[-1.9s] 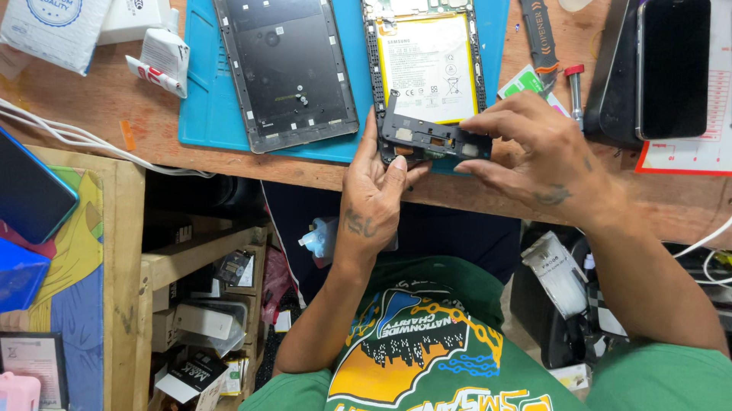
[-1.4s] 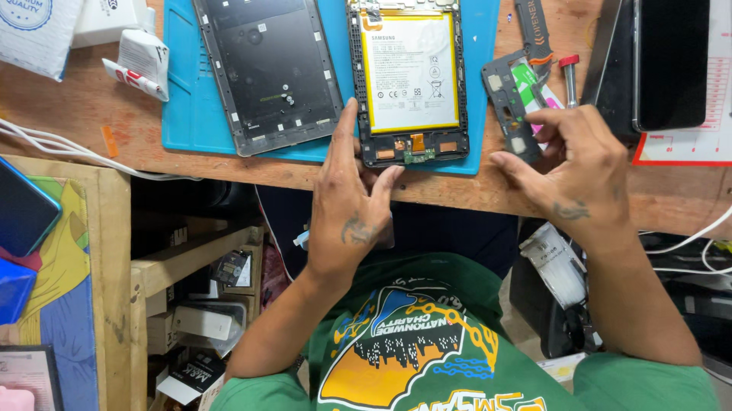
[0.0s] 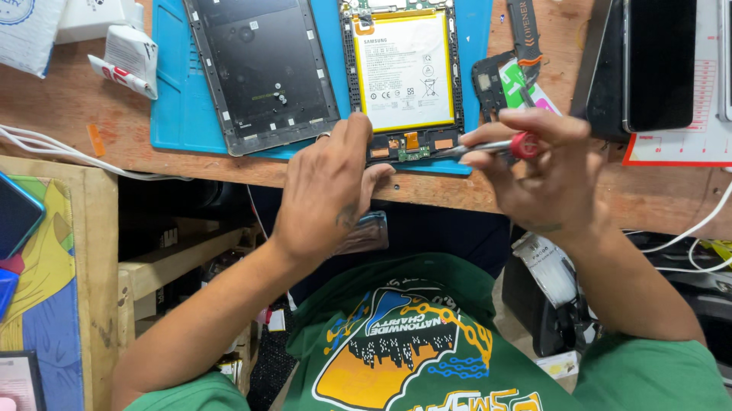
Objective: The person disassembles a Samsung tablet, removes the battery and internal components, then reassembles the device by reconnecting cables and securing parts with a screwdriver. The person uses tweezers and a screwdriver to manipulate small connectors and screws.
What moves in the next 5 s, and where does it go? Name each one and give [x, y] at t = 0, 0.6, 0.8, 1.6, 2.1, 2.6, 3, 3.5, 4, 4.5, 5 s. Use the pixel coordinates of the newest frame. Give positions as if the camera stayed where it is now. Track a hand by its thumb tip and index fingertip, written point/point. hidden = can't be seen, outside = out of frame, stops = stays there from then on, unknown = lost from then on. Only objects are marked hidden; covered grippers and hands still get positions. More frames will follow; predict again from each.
silver screwdriver with red cap: [486, 147] [464, 151] [462, 151] [441, 151] [444, 147] [442, 145] [452, 139] [449, 143] [437, 157] [444, 151] [486, 139]
left hand: [389, 169]/[362, 145] [395, 177]/[399, 156] [395, 179]/[400, 157] [396, 178]/[399, 156] [408, 171]/[405, 153] [410, 169]/[408, 152] [414, 170]/[409, 152] [414, 168]/[405, 154] [415, 168]/[408, 154] [417, 169]/[413, 153] [419, 162]/[411, 160]
right hand: [474, 153]/[513, 118] [449, 158]/[481, 123] [447, 157]/[479, 123] [430, 176]/[442, 133] [442, 156]/[452, 116] [442, 153]/[453, 111] [454, 150]/[469, 99] [448, 154]/[466, 108] [436, 169]/[451, 135] [446, 172]/[467, 125] [497, 141]/[546, 95]

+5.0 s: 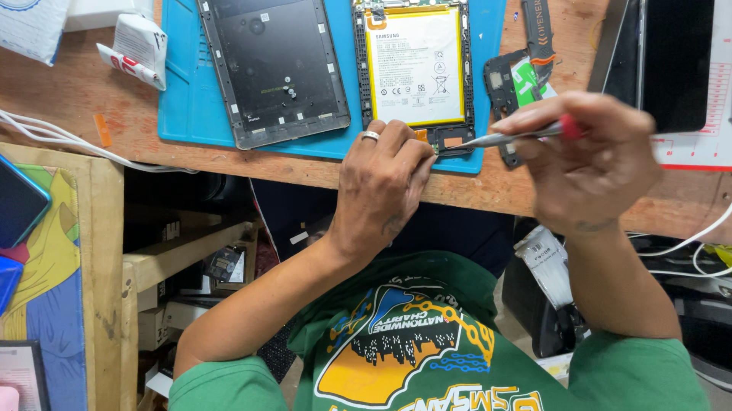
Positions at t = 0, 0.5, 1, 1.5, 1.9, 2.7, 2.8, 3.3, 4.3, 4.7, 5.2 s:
opened Samsung tablet with yellow-edged battery: [414, 56] [414, 56] [414, 56] [414, 56] [414, 56] [414, 56] [414, 56] [414, 56] [419, 47] [429, 49] [425, 59]
black plastic speaker cover strip: [504, 105] [504, 105] [504, 105] [515, 105] [530, 98] [421, 141] [420, 141] [424, 139] [428, 141] [443, 142] [439, 148]
silver screwdriver with red cap: [509, 137] [576, 76] [575, 83] [574, 89] stops
left hand: [433, 159]/[425, 157] [469, 192]/[456, 191] [482, 201]/[502, 180] [368, 141]/[367, 132] [360, 145]/[352, 161] [378, 152]/[367, 128] [381, 151]/[367, 129] [378, 142]/[363, 126] [377, 125]/[376, 118] [385, 124]/[397, 133] [384, 122]/[402, 132]
right hand: [515, 140]/[570, 94] [560, 90]/[587, 34] [551, 93]/[565, 54] [507, 135]/[532, 108] [522, 123]/[550, 90] [444, 160]/[441, 129] [445, 160]/[444, 129] [463, 141]/[476, 113] [472, 144]/[484, 108] [504, 128]/[487, 96] [490, 130]/[480, 103]

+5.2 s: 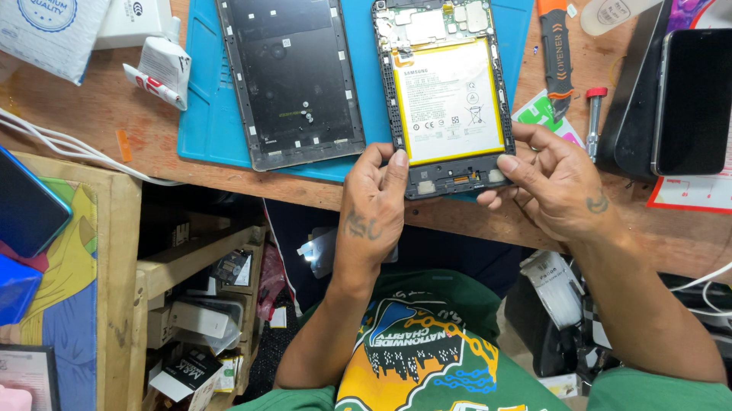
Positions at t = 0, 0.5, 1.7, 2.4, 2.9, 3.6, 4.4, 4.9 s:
opened Samsung tablet with yellow-edged battery: [447, 88] [453, 92] [454, 99] [452, 96] [450, 94] [471, 85] [491, 58] [470, 53]
black plastic speaker cover strip: [457, 177] [466, 179] [469, 186] [442, 189] [442, 187] [469, 188] [468, 179] [463, 160]
left hand: [403, 149]/[419, 158] [434, 165]/[425, 159] [413, 161]/[421, 173] [418, 164]/[423, 168] [431, 173]/[424, 165] [431, 183]/[424, 159] [437, 184]/[425, 142] [428, 171]/[422, 116]
right hand: [508, 158]/[498, 128] [495, 157]/[496, 129] [518, 160]/[499, 138] [454, 217]/[446, 182] [444, 221]/[441, 179] [503, 179]/[511, 122] [485, 170]/[524, 109] [495, 168]/[500, 87]

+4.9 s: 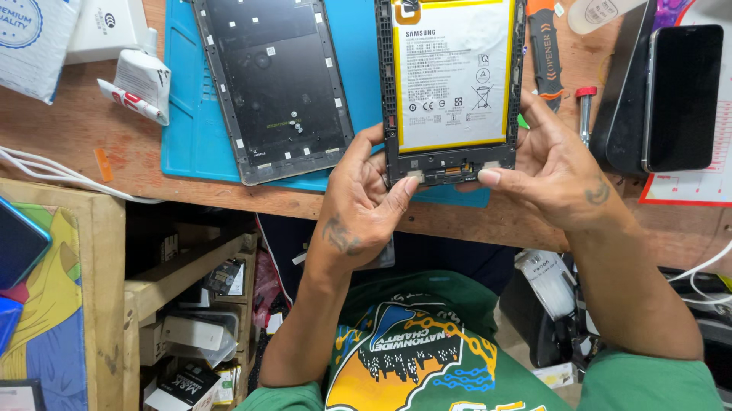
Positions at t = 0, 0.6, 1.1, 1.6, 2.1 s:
opened Samsung tablet with yellow-edged battery: [454, 59] [448, 59] [450, 72] [453, 81] [464, 77]
black plastic speaker cover strip: [451, 168] [446, 173] [447, 177] [448, 181] [451, 187]
left hand: [416, 181]/[407, 125] [416, 183]/[402, 131] [420, 188]/[408, 136] [418, 190]/[410, 144] [433, 201]/[423, 148]
right hand: [484, 175]/[485, 92] [489, 182]/[488, 93] [496, 161]/[488, 100] [494, 197]/[502, 87] [508, 170]/[520, 62]

